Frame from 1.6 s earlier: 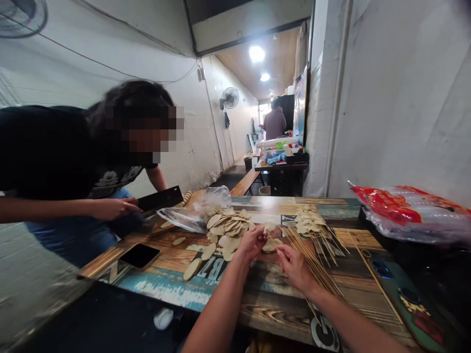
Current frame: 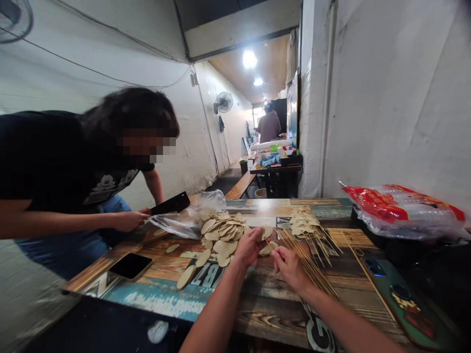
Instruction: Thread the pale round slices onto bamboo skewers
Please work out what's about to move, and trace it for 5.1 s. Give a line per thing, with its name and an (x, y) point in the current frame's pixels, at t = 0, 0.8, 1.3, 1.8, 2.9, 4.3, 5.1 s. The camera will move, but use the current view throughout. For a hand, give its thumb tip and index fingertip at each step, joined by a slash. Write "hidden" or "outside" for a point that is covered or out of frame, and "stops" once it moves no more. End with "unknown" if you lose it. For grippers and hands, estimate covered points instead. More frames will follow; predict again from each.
bamboo skewer with pale slices: (269, 248) (274, 244) (277, 241) (270, 245) (266, 250) stops
pale round slice: (266, 233) (277, 235) (280, 236) (272, 240) (270, 248) stops
left hand: (262, 226)/(262, 228) (267, 235)/(262, 234) (267, 249)/(269, 245) (255, 227)/(252, 227) (244, 221)/(242, 222) (248, 222)/(245, 224) (250, 224)/(248, 225)
right hand: (272, 251)/(273, 265) (281, 241)/(280, 252) (284, 241)/(283, 252) (278, 247)/(275, 254) (273, 257)/(271, 266) stops

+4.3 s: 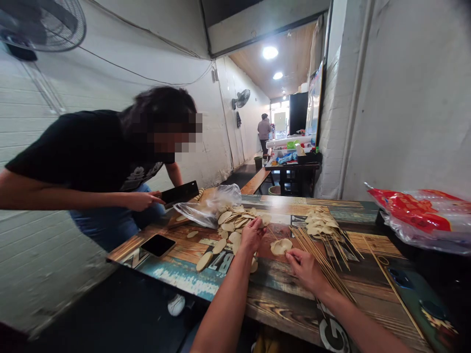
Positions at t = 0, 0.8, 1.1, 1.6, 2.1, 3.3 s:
pale round slice: (263, 223) (265, 223) (266, 222) (268, 222) (283, 230) (274, 238)
left hand: (263, 217)/(261, 219) (266, 220)/(263, 220) (264, 218)/(261, 221) (267, 219)/(264, 221) (281, 226)/(281, 225) (263, 221)/(259, 221)

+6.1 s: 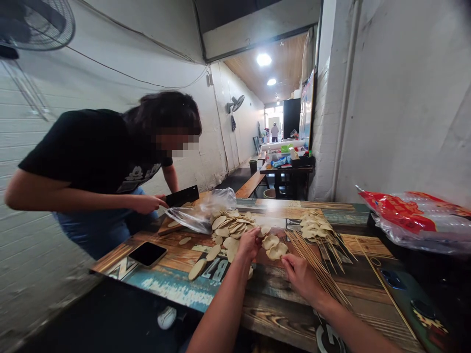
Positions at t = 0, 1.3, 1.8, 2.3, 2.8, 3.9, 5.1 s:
bamboo skewer with pale slices: (275, 249) (277, 247) (276, 251) (277, 250) (277, 248) (299, 227) (275, 247)
pale round slice: hidden (268, 228) (265, 237) (267, 236) hidden (294, 216) (266, 236)
right hand: (284, 259)/(284, 271) (284, 255)/(280, 264) (282, 261)/(281, 271) (283, 259)/(283, 270) (285, 256)/(283, 267) (302, 238)/(299, 245) (284, 257)/(283, 267)

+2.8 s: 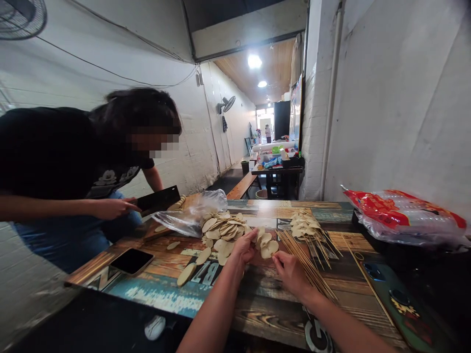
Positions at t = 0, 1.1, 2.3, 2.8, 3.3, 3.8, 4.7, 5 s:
bamboo skewer with pale slices: (268, 248) (289, 227) (266, 247) (268, 247) (267, 246) (266, 246) stops
pale round slice: hidden (284, 216) (257, 237) (259, 236) stops
right hand: (276, 256)/(275, 267) (292, 237)/(289, 244) (275, 257)/(274, 267) (276, 256)/(277, 268) (276, 255)/(277, 269) (275, 256)/(274, 267) stops

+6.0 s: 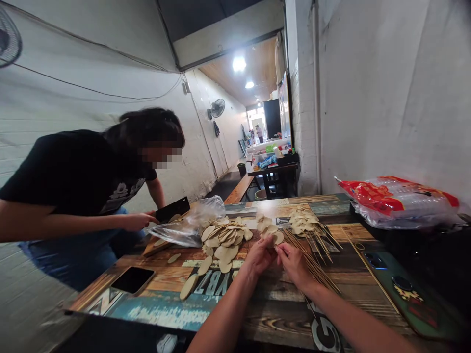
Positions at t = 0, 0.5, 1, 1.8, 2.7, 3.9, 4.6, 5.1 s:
bamboo skewer with pale slices: (271, 234) (268, 235) (271, 233) (266, 241) (266, 242) (264, 248) (302, 221) (304, 220)
pale round slice: (266, 226) (259, 224) (262, 222) (257, 232) (256, 236) (254, 237) hidden hidden
pale round slice: (261, 221) (256, 220) (258, 217) (251, 229) (252, 231) (249, 233) hidden hidden
right hand: (277, 246)/(277, 259) (275, 251)/(273, 261) (276, 247)/(274, 258) (273, 254)/(273, 266) (273, 255)/(274, 267) (273, 260)/(274, 272) (297, 232)/(301, 239) unknown

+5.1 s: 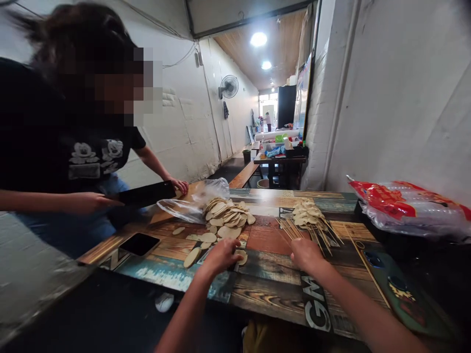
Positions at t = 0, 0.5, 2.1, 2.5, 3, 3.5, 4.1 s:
pale oval slice: (241, 257) (268, 249) stops
bare bamboo skewer: hidden (282, 255) (278, 222) (280, 226) (277, 232) (272, 237) (271, 238)
pale round slice: hidden hidden (251, 219) (260, 215) (256, 216) (251, 216) (251, 216)
left hand: (239, 257)/(239, 248) (250, 235)/(248, 236) (258, 223)/(252, 229) (267, 216)/(263, 214) (258, 214)/(254, 213) (252, 211)/(249, 211) (254, 211)/(250, 210)

